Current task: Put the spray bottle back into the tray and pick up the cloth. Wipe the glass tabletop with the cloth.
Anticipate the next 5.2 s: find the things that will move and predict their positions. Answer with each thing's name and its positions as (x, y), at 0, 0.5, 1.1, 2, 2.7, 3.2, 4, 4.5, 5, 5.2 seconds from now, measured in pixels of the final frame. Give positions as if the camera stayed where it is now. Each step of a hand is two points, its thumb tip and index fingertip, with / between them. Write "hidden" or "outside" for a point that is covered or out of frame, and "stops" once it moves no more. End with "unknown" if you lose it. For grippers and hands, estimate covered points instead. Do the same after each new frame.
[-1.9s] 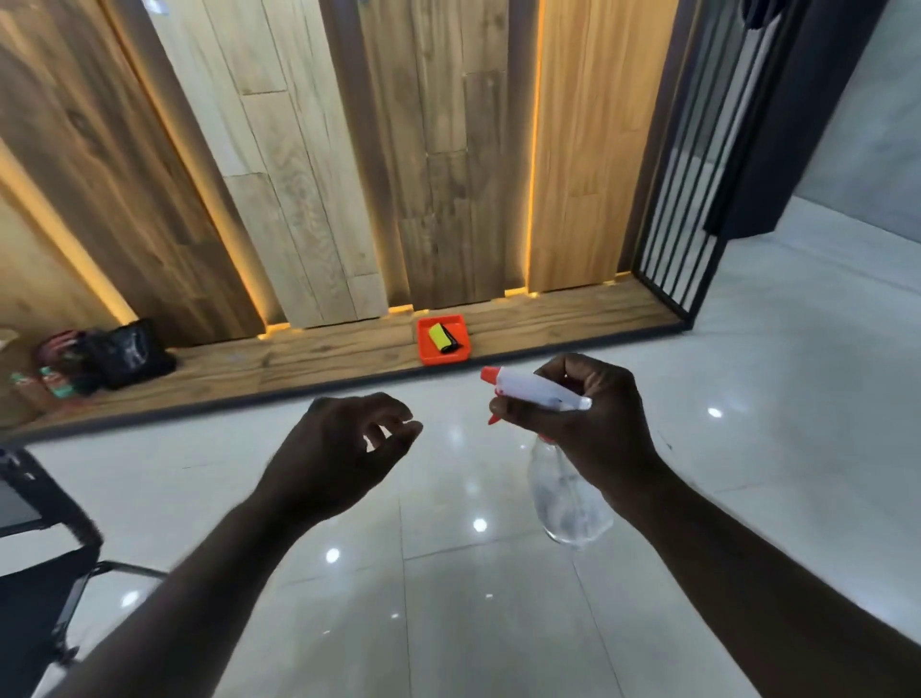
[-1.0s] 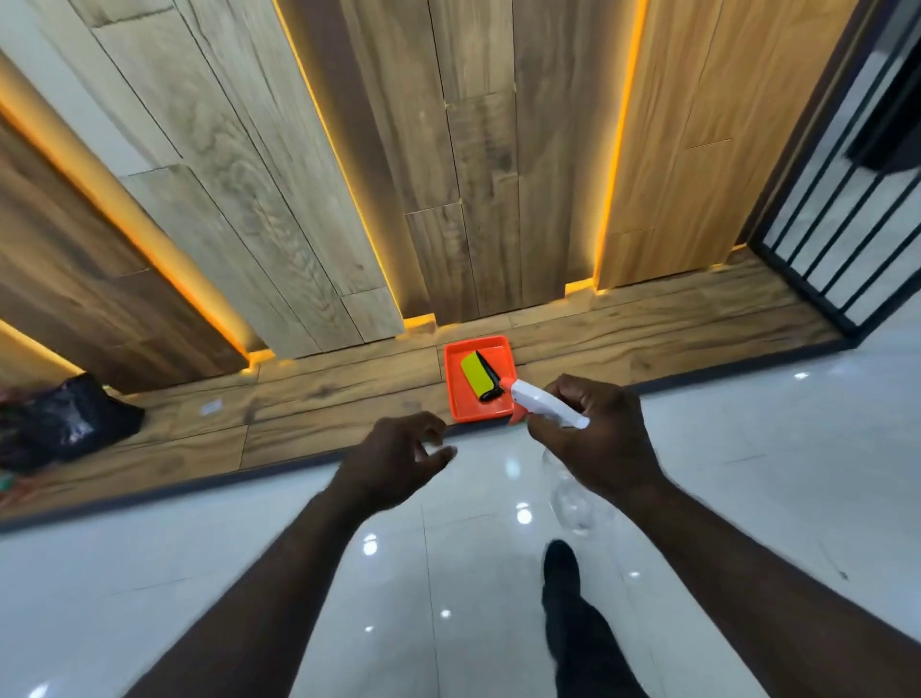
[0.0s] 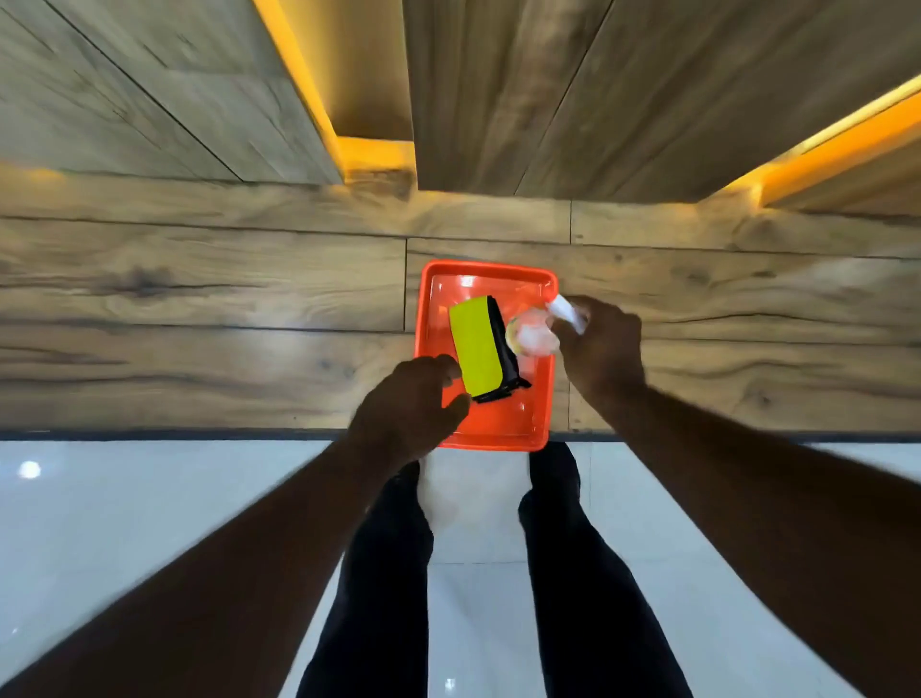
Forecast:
clear spray bottle with white and red trigger: (541, 327) (539, 296) (539, 296) (539, 296) hidden hidden hidden hidden hidden hidden
left hand: (465, 396)/(456, 375) (455, 368)/(448, 357) (442, 390)/(438, 381) unknown
right hand: (551, 315)/(558, 304) (532, 293)/(576, 267) (475, 349)/(492, 347) unknown

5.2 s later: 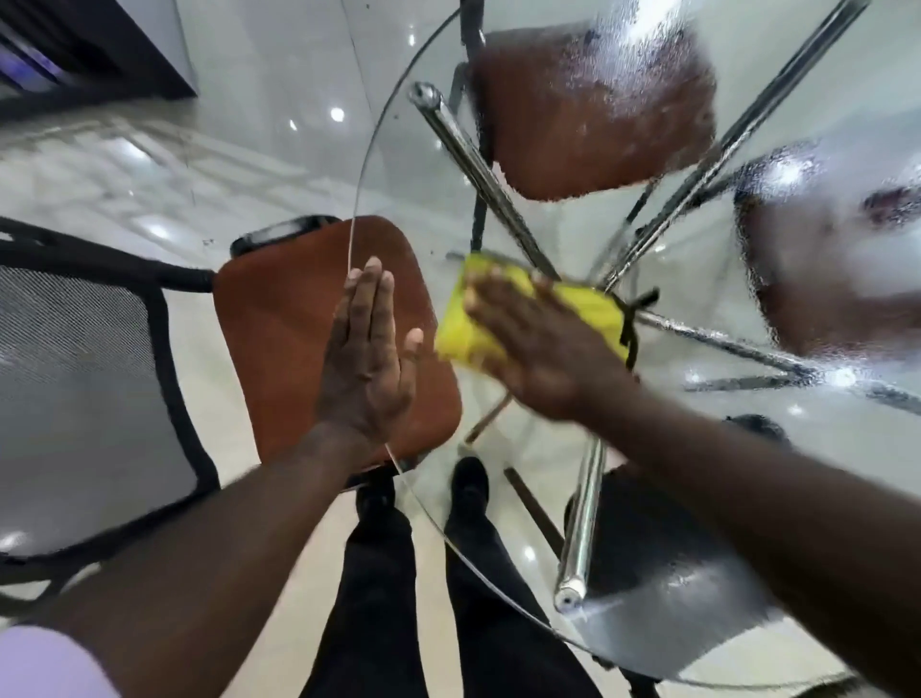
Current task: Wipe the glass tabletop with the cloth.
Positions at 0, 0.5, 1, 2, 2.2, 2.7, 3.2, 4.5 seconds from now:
yellow cloth with black trim: (534, 318) (530, 274) (496, 225) (496, 74) (528, 121) (665, 234) (771, 334) (837, 597)
left hand: (406, 325)/(377, 274) (391, 323)/(355, 270) (374, 194)/(372, 137) (469, 258)/(455, 196) (473, 268)/(461, 200) (567, 368)/(568, 287) (565, 393)/(575, 319) (690, 445)/(731, 380)
right hand: (487, 323)/(492, 270) (477, 295)/(478, 238) (451, 243)/(479, 194) (440, 78)/(467, 36) (462, 114)/(484, 67) (604, 241)/(626, 189) (714, 308)/(756, 283) (821, 551)/(871, 546)

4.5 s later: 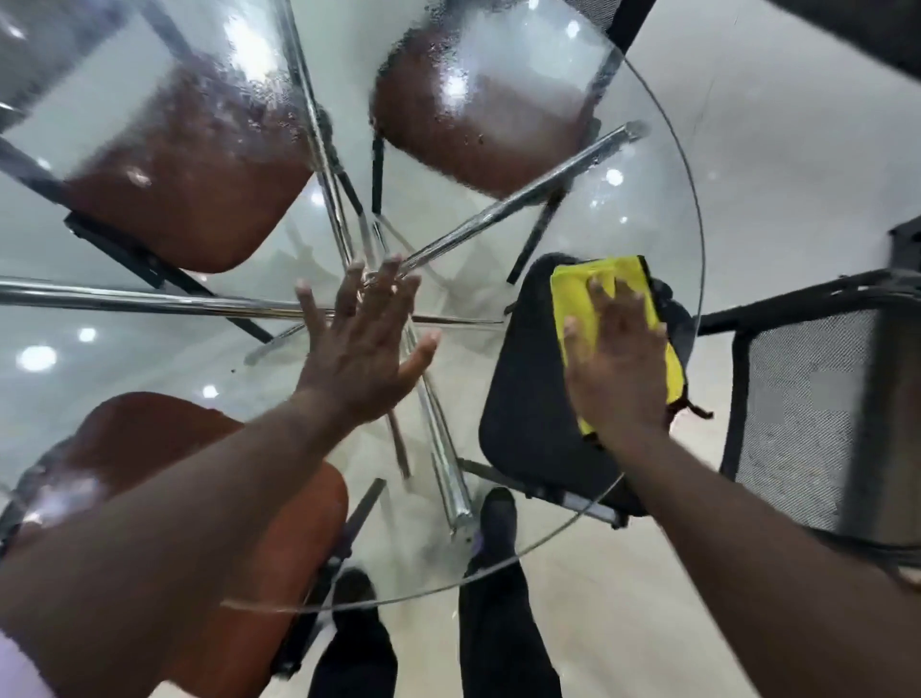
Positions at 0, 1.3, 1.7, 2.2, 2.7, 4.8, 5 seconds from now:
yellow cloth with black trim: (616, 340) (610, 344) (662, 283) (663, 156) (655, 123) outside outside
left hand: (430, 344)/(410, 274) (445, 373)/(433, 298) (539, 327)/(533, 262) (532, 330)/(524, 253) (536, 327)/(522, 254) outside outside
right hand: (576, 322)/(605, 287) (590, 334)/(596, 284) (626, 262)/(651, 217) (629, 153)/(638, 113) (621, 135)/(636, 96) outside outside

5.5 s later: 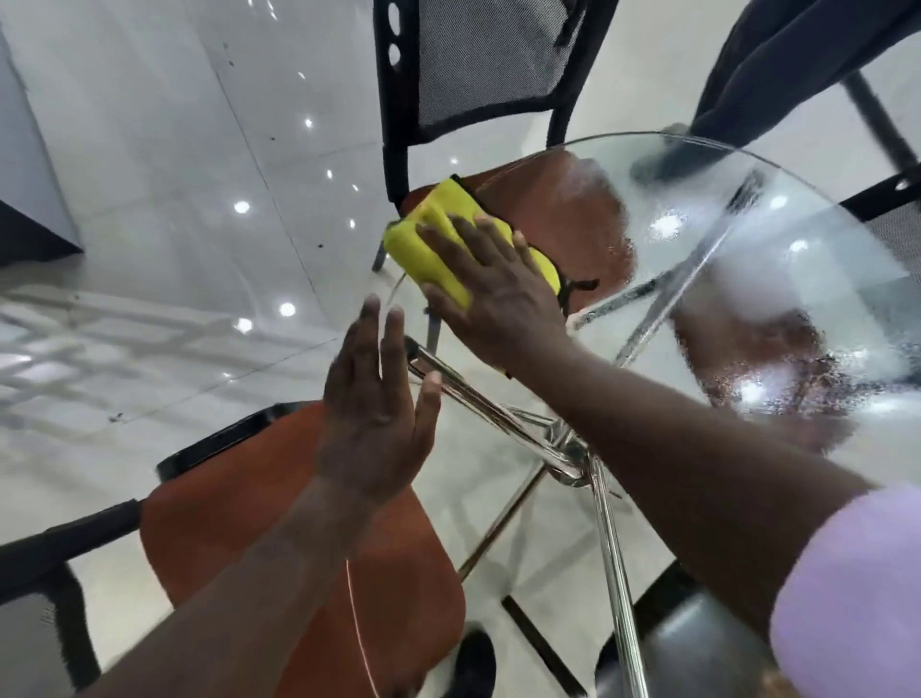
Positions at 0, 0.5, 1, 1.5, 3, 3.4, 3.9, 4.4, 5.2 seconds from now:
yellow cloth with black trim: (471, 256) (676, 506) outside outside hidden outside outside outside outside
left hand: (428, 374)/(384, 308) (499, 486)/(495, 417) outside outside unknown
right hand: (445, 295)/(450, 235) (619, 527)/(641, 462) outside outside unknown

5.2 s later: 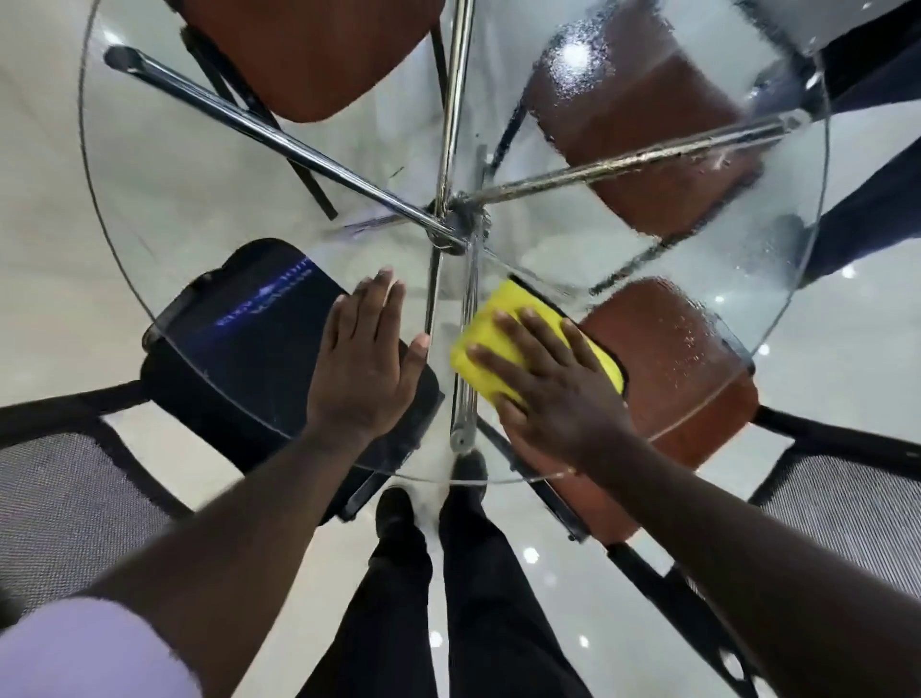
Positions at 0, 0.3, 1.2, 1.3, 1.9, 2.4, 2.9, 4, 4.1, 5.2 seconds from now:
yellow cloth with black trim: (535, 353) (546, 324) (497, 145) (510, 204) (601, 297) (658, 344) (794, 233) (743, 345) (778, 281) (652, 250)
left hand: (415, 338)/(391, 287) (412, 338)/(391, 285) (408, 343)/(390, 284) (410, 345)/(391, 286) (418, 348)/(391, 288) (505, 393)/(500, 319) (572, 294)/(573, 227) (573, 297)/(574, 232) (571, 296)/(573, 233) (512, 242)/(486, 184)
right hand: (485, 375)/(471, 324) (500, 360)/(494, 308) (450, 153)/(460, 101) (455, 205)/(466, 151) (565, 309)/(562, 258) (638, 338)/(652, 286) (760, 215)/(790, 173) (727, 287)/(765, 244) (756, 264)/(787, 223) (597, 261)/(605, 206)

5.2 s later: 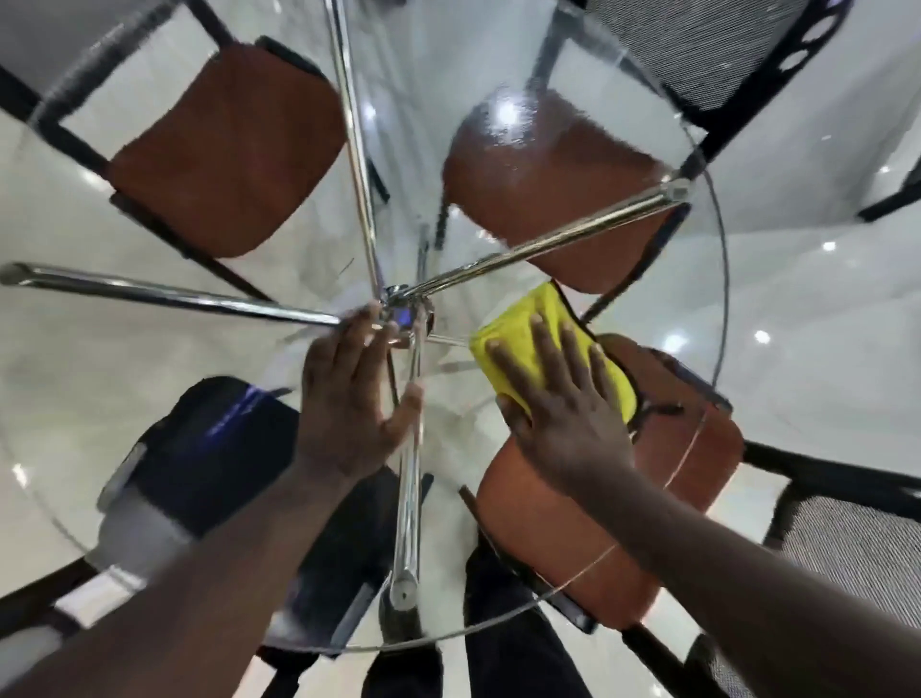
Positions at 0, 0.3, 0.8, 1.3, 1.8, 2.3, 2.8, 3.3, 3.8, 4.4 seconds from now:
yellow cloth with black trim: (553, 363) (384, 203) (405, 220) (664, 282) (690, 322) (566, 510) (414, 581) (301, 560) outside hidden
left hand: (412, 379)/(377, 325) (393, 393)/(354, 330) (395, 393)/(356, 329) (553, 413)/(523, 343) (544, 416)/(530, 349) (410, 527)/(421, 491) (278, 614)/(266, 554) (178, 662)/(159, 606) outside unknown
right hand: (501, 383)/(497, 326) (354, 242)/(327, 198) (382, 262)/(359, 217) (609, 277)/(630, 231) (651, 319)/(680, 274) (517, 515)/(536, 461) (405, 582)/(397, 528) (249, 602)/(231, 549) outside unknown

